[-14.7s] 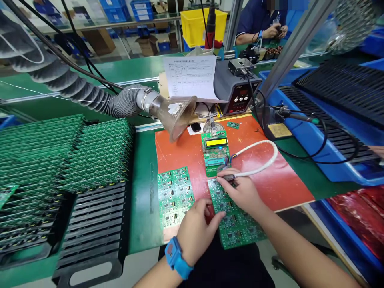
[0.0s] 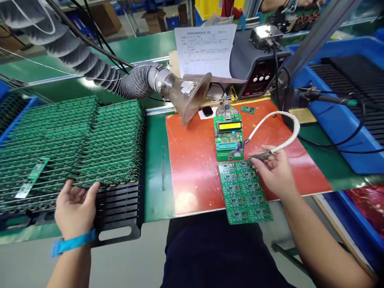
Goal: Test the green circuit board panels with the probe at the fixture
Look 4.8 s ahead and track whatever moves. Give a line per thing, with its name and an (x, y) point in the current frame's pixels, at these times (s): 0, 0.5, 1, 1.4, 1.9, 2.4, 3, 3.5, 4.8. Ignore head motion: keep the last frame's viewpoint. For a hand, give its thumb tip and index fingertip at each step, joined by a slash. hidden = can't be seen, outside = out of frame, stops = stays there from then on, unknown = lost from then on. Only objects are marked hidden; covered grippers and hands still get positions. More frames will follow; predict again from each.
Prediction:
test probe with white cable: (263, 156) (260, 157) (257, 158) (258, 158) (258, 158) (255, 160) (255, 158) (255, 158) (260, 158)
left hand: (101, 184)/(71, 180) (101, 185)/(73, 179) (103, 184)/(73, 179) (104, 184)/(70, 181) (102, 188)/(59, 180) (206, 198)/(212, 183) (217, 201)/(217, 188) (214, 200)/(218, 191) (219, 204)/(222, 189)
right hand: (252, 160)/(263, 150) (250, 161)/(257, 151) (247, 161)/(252, 153) (249, 162)/(252, 153) (249, 161)/(252, 154) (250, 161)/(249, 157) (250, 161)/(248, 157) (250, 161)/(249, 156) (250, 160)/(254, 154)

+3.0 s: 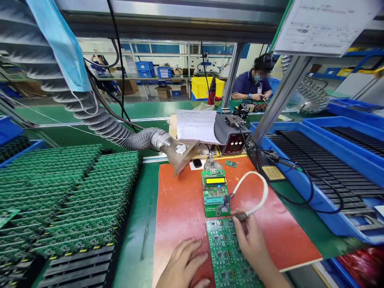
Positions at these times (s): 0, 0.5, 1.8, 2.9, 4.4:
test probe with white cable: (241, 216) (241, 216) (244, 217) (250, 228) (249, 230)
green circuit board panel: (231, 256) (231, 256) (231, 256) (231, 256) (236, 262)
left hand: (206, 278)/(206, 255) (202, 277)/(207, 261) (208, 283)/(211, 258) (206, 280)/(212, 258) (224, 243)/(224, 219)
right hand: (237, 219)/(235, 214) (236, 219)/(236, 213) (236, 218)/(240, 212) (240, 232)/(242, 222) (242, 232)/(241, 224)

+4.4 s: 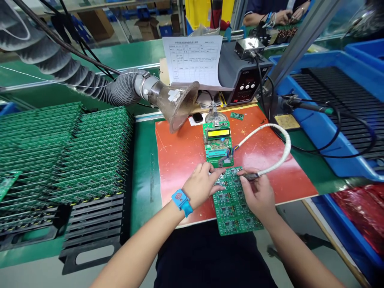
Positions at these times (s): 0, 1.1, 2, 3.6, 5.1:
green circuit board panel: (235, 200) (234, 201) (234, 202) (227, 191) (232, 202)
left hand: (224, 187)/(225, 168) (231, 220)/(233, 195) (226, 230)/(222, 190) (220, 196)/(213, 177) (223, 238)/(220, 193)

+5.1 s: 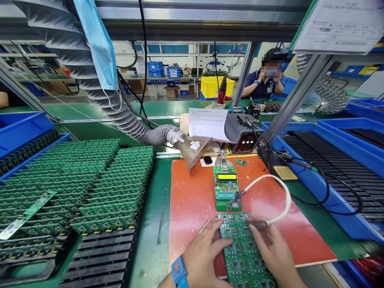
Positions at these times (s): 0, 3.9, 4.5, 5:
test probe with white cable: (259, 225) (271, 242) stops
right hand: (253, 228)/(251, 220) (259, 247)/(259, 238) stops

